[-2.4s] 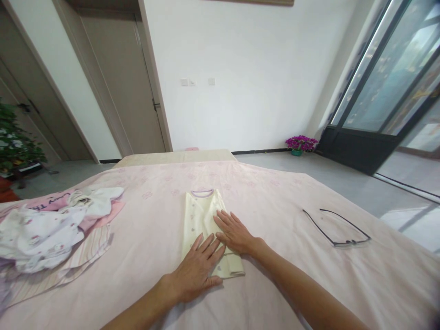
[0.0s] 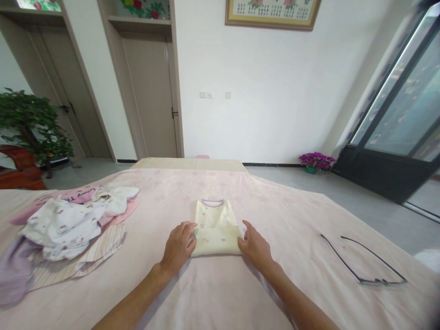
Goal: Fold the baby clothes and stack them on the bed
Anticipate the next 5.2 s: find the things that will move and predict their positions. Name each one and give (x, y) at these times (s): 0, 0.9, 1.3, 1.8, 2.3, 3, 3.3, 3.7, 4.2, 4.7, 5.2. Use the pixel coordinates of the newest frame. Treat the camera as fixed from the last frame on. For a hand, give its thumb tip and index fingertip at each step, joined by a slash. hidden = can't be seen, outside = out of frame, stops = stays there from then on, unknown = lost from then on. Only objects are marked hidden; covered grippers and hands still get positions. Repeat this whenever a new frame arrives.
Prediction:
cream baby shirt with purple collar: (216, 231) (215, 227) (214, 219) (213, 212) (214, 214) (214, 219) (214, 219) (213, 221) (213, 219) (240, 184) (253, 196)
left hand: (193, 237)/(198, 227) (194, 237)/(198, 235) (196, 219)/(196, 221) (199, 203)/(196, 207) (202, 205)/(198, 204) (187, 220)/(196, 222) (214, 221)/(215, 208) (208, 231)/(209, 216) (181, 227)/(185, 220) (182, 227)/(187, 224) (183, 228)/(188, 225)
right hand: (242, 238)/(243, 222) (243, 252)/(232, 235) (237, 218)/(233, 219) (230, 202)/(231, 205) (231, 208)/(231, 206) (245, 224)/(234, 222) (217, 218)/(215, 205) (218, 230)/(217, 215) (213, 230)/(205, 219) (250, 182)/(244, 180) (254, 205)/(248, 194)

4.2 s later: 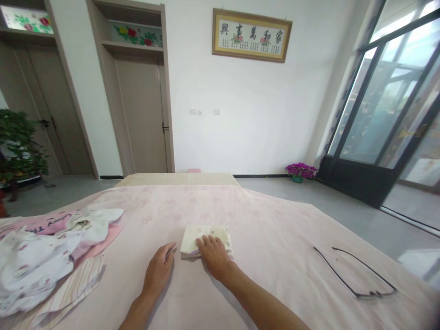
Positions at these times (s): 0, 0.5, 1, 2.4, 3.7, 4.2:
cream baby shirt with purple collar: (206, 240) (232, 200) (245, 212) stops
pink baby shirt with cream sleeves: (41, 225) (41, 225) (41, 225) (41, 225) hidden (174, 284)
left hand: (171, 253)/(175, 243) (172, 253)/(178, 248) (173, 254)/(179, 249) (109, 224)/(119, 216) unknown
right hand: (206, 254)/(198, 241) (242, 197)/(236, 195) (247, 221)/(241, 209) (243, 239)/(240, 226) (200, 276)/(205, 238) (217, 198)/(219, 203)

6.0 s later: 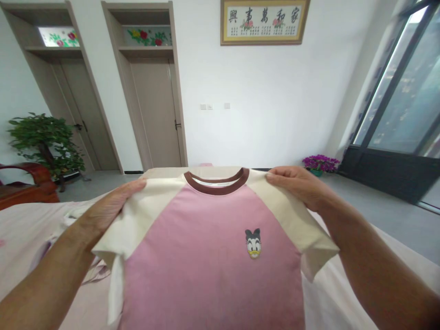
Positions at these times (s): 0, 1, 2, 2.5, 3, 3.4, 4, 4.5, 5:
pink baby shirt with cream sleeves: (214, 261) (214, 261) (216, 260) (215, 259) (216, 261) (214, 266) (206, 270) (208, 267) (209, 265)
left hand: (148, 186)/(151, 188) (201, 232)/(198, 221) (201, 233)/(199, 221) (236, 227)/(236, 217) (236, 229)/(234, 218) (206, 232)/(210, 220) (132, 240)/(141, 233) (151, 236)/(160, 232) (143, 234)/(147, 231)
right hand: (268, 179)/(266, 185) (254, 226)/(261, 228) (280, 217)/(282, 217) (285, 222)/(286, 215) (246, 230)/(244, 218) (269, 231)/(269, 221) (214, 245)/(216, 231) (199, 242)/(200, 227) (189, 243)/(191, 226)

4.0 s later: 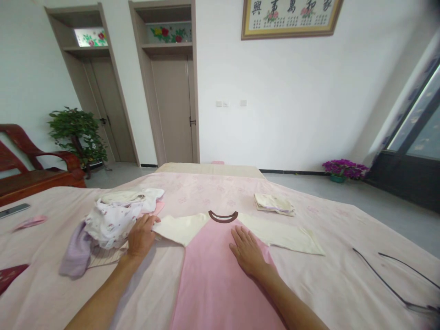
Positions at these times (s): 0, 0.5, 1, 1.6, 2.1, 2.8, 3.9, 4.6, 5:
pink baby shirt with cream sleeves: (223, 268) (225, 264) (225, 263) (227, 265) (227, 267) (228, 269) (228, 269) (226, 272) (236, 268)
left hand: (153, 229)/(161, 223) (171, 227)/(178, 225) (163, 224)/(166, 222) (180, 220)/(180, 216) (180, 264)/(173, 272) (172, 263)/(172, 249) (171, 260)/(170, 261) (185, 296)/(184, 299) (214, 299)/(220, 294)
right hand: (232, 244)/(232, 230) (217, 239)/(217, 225) (207, 239)/(208, 222) (199, 244)/(198, 236) (206, 253)/(213, 226) (216, 242)/(208, 238) (210, 244)/(207, 231) (220, 199)/(217, 206) (231, 185)/(231, 191)

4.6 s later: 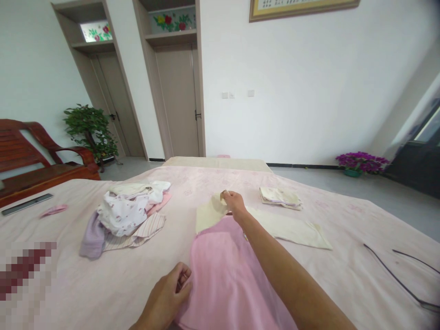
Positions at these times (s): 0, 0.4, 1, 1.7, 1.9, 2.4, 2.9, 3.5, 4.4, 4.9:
pink baby shirt with cream sleeves: (228, 261) (237, 258) (237, 258) (239, 264) (239, 263) (240, 266) (240, 265) (241, 263) stops
left hand: (189, 282)/(188, 284) (216, 286)/(222, 281) (215, 247)/(217, 236) (212, 242)/(216, 234) (211, 244)/(216, 235) (211, 245)/(216, 236) (209, 245)/(216, 237) (227, 269)/(221, 242) (210, 221)/(212, 215) (209, 216)/(212, 212)
right hand: (223, 192)/(221, 199) (234, 177)/(234, 184) (242, 187)/(241, 193) (241, 256)/(233, 250) (233, 322)/(224, 323) (222, 327)/(220, 324) outside (224, 309)/(223, 315) (246, 225)/(242, 226) (235, 272)/(231, 266)

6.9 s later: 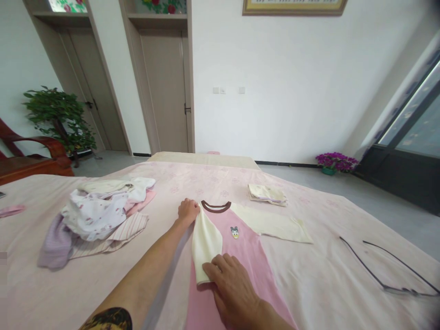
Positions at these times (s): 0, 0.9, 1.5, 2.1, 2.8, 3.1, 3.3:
pink baby shirt with cream sleeves: (225, 257) (226, 256) (227, 255) (225, 257) (232, 263) (237, 266) (237, 266)
left hand: (197, 206)/(196, 207) (199, 205)/(196, 207) (212, 214)/(205, 205) (206, 233)/(202, 219) (206, 311)/(215, 272) (218, 307)/(231, 278) (258, 320)/(268, 316)
right hand: (209, 285)/(204, 274) (205, 283)/(212, 289) (194, 321)/(193, 272) (212, 251)/(212, 230) (220, 271)/(219, 244) (277, 232)/(274, 221) (305, 226)/(307, 216)

